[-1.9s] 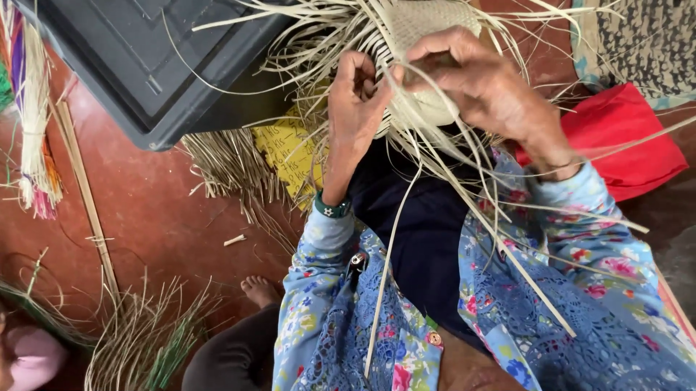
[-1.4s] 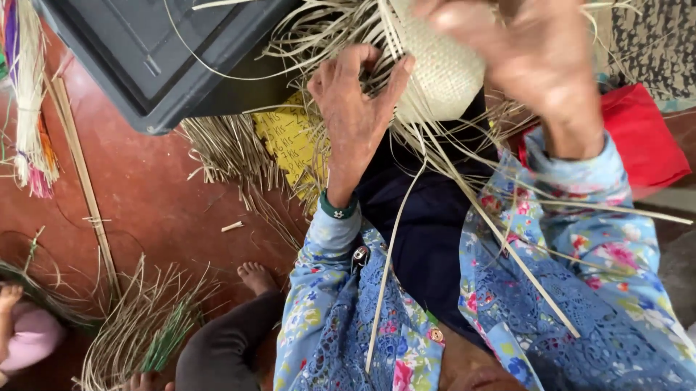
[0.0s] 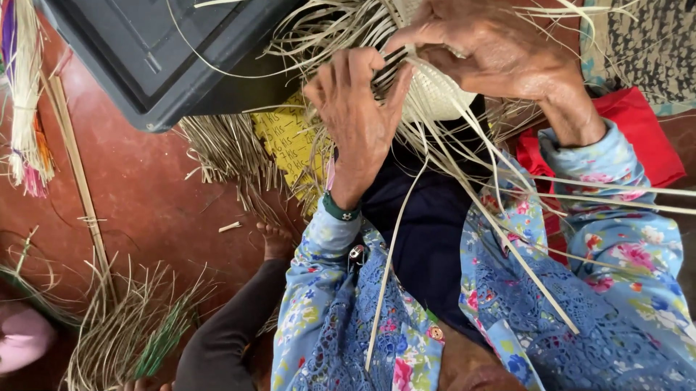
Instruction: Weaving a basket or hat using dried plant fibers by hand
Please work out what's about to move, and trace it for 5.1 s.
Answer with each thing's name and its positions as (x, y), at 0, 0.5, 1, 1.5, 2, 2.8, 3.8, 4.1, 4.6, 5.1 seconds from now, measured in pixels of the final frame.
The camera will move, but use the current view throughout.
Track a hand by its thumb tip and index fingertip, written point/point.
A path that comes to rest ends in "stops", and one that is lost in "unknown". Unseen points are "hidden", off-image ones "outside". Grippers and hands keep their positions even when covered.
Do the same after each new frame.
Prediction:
left hand: (415, 63)/(380, 65) (414, 63)/(375, 61) (413, 56)/(382, 20) (402, 53)/(387, 21) (394, 75)/(379, 70) (398, 67)/(385, 53) (400, 71)/(389, 60) (395, 73)/(383, 64) (404, 68)/(389, 42) (407, 69)/(401, 42)
right hand: (441, 62)/(392, 44) (425, 63)/(391, 56) (429, 117)/(432, 90) (418, 69)/(405, 53) (420, 91)/(405, 57) (421, 90)/(401, 63) (398, 61)/(407, 45) (421, 79)/(401, 77) (399, 33)/(399, 28) (415, 30)/(418, 27)

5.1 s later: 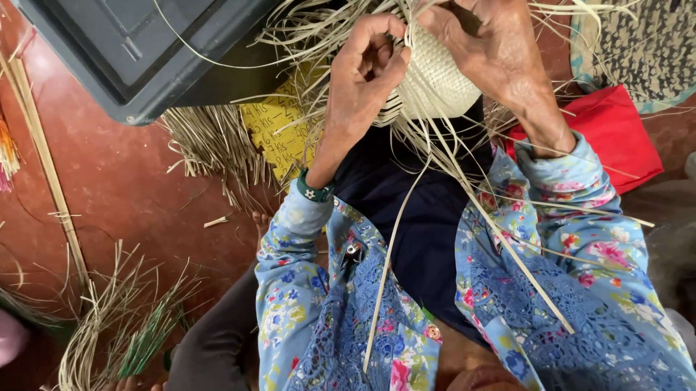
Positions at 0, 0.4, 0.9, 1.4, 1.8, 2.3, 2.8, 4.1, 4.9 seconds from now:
partly woven straw basket: (435, 56) (429, 56) (426, 53) (443, 46) (443, 45) (431, 57) (436, 45) (460, 33) (455, 35)
left hand: (411, 61)/(406, 32) (408, 55)/(388, 24) (405, 52)/(389, 27) (416, 45)/outside (416, 49)/(400, 5) (412, 39)/outside (403, 39)/(398, 8) (427, 34)/(420, 9) (425, 43)/(417, 22)
right hand: (421, 19)/(424, 16) (413, 45)/(411, 28) (413, 66)/(411, 59) (465, 19)/outside (445, 113)/(466, 12) unknown

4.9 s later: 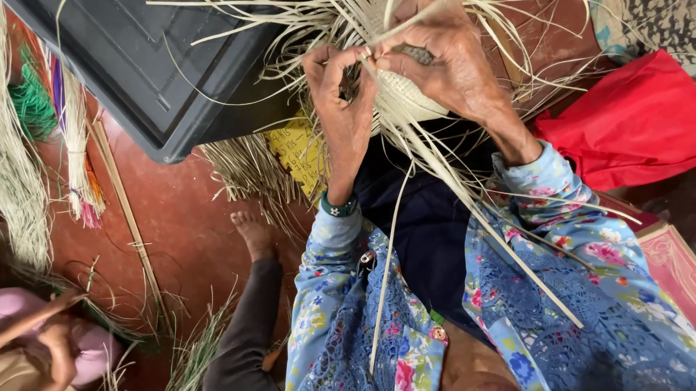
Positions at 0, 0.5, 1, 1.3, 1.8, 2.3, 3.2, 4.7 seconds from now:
partly woven straw basket: (402, 60) (404, 63) (403, 68) (397, 72) (390, 73) stops
left hand: (379, 70)/(366, 54) (378, 62)/(354, 49) (348, 94)/(347, 78) (356, 91)/(348, 73) (345, 86)/(343, 81) (354, 85)/(349, 79) (351, 82)/(347, 70) (379, 66)/(335, 28)
right hand: (377, 70)/(376, 53) (390, 82)/(387, 69) (383, 80)/(377, 52) (378, 83)/(369, 54) (381, 81)/(360, 43) (378, 82)/(364, 53) (373, 84)/(360, 62) (374, 78)/(374, 63)

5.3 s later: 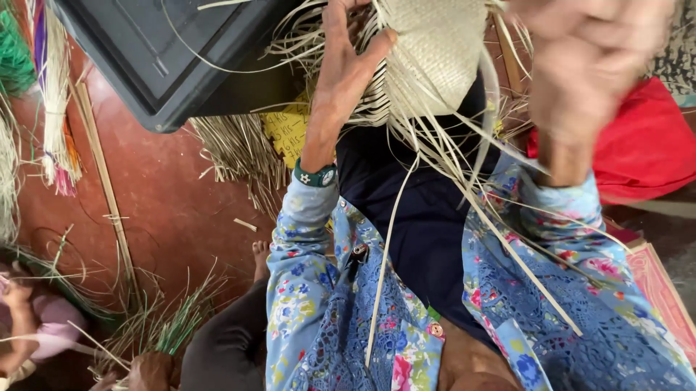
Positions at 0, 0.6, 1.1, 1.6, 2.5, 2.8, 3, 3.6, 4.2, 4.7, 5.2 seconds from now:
left hand: (392, 38)/outside (419, 47)/(383, 61) (401, 54)/(389, 52) (397, 58)/(385, 46) (335, 115)/(333, 115) (361, 103)/(352, 57) (388, 52)/(384, 39) (395, 49)/(387, 32) (397, 53)/(384, 47) (407, 48)/(386, 49) (409, 46)/(388, 9)
right hand: (543, 50)/outside (420, 56)/(400, 42) (424, 60)/(404, 42) (417, 52)/(398, 39) (430, 44)/(411, 30) (428, 46)/(407, 34) (415, 59)/(405, 38) (401, 49)/(407, 40) (405, 38)/(406, 39) (419, 31)/(413, 31) (395, 18)/outside

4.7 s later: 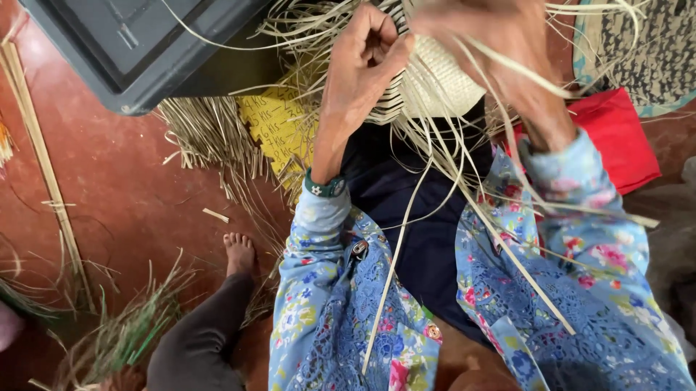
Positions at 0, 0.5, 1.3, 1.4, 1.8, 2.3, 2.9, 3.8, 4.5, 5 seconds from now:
partly woven straw basket: (437, 56) (445, 54) (438, 56) (442, 53) (432, 53) (423, 62) (391, 54) (422, 46) (420, 48) (414, 51)
left hand: (414, 48)/(393, 46) (417, 46)/(400, 4) (410, 50)/(398, 37) (414, 46)/(395, 28) (409, 61)/(392, 24) (406, 66)/(397, 46) (388, 75)/(360, 43) (391, 62)/(369, 55) (387, 97)/(371, 105) (385, 91)/(369, 100)
right hand: (427, 31)/(422, 30) (408, 15)/outside (431, 37)/(430, 45) (408, 6)/outside outside (402, 56)/(394, 34) (403, 43)/(397, 26) (490, 19)/outside (500, 58)/(453, 17) (376, 55)/outside

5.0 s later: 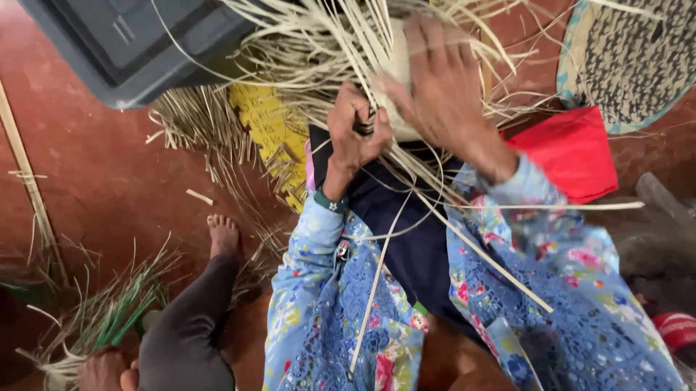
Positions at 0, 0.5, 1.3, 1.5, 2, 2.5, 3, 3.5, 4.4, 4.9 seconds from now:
partly woven straw basket: (411, 78) (393, 78) (398, 76) (396, 76) (390, 74) (386, 77) (391, 68) (387, 73) (393, 72) (382, 73)
left hand: (380, 112)/(365, 120) (366, 98)/(349, 96) (371, 90)/(362, 80) (372, 94)/(365, 85) (367, 97)/(358, 85) (365, 98)/(360, 85) (361, 93)/(332, 78) (365, 95)/(338, 99) (377, 92)/(300, 43) (346, 88)/(286, 60)

